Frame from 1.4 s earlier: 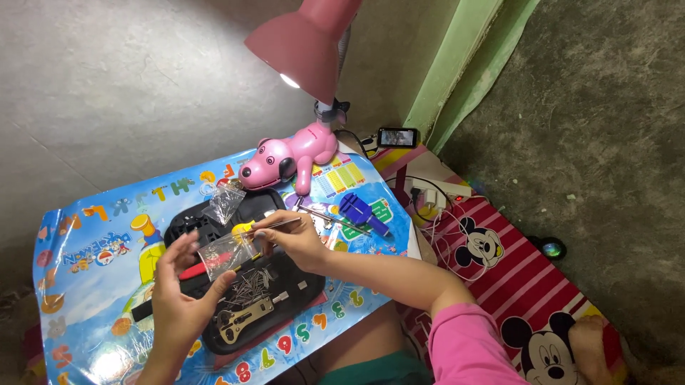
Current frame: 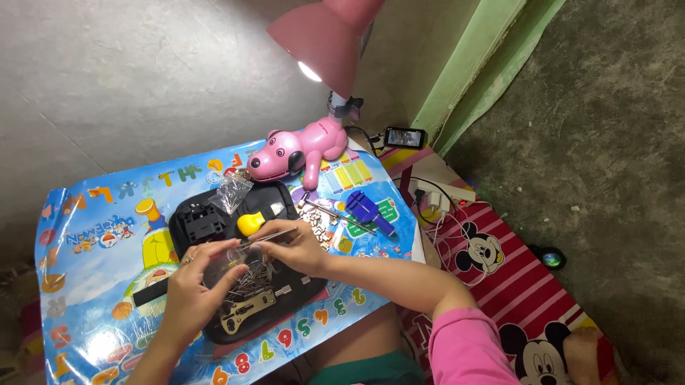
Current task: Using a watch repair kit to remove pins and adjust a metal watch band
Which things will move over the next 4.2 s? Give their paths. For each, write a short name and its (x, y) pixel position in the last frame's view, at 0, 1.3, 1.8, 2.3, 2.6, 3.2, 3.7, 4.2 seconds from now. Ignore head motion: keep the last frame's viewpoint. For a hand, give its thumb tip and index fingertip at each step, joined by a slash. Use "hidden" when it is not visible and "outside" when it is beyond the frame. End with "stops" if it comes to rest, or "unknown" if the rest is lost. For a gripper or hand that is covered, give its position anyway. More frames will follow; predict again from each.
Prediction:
small clear plastic bag: (242, 255) (215, 254) (216, 252) (222, 256) stops
metal tweezers: (270, 236) (268, 223) (275, 222) (270, 224) (272, 225) (273, 226) (271, 226) (276, 220)
left hand: (244, 271)/(236, 244) (201, 259)/(227, 232) (210, 260)/(227, 233) (222, 259)/(232, 236) stops
right hand: (255, 247)/(251, 239) (259, 228)/(252, 226) (258, 227)/(258, 226) (255, 233)/(255, 225) (255, 233)/(255, 227) (255, 236)/(256, 231) (254, 237)/(254, 232) (270, 214)/(267, 225)

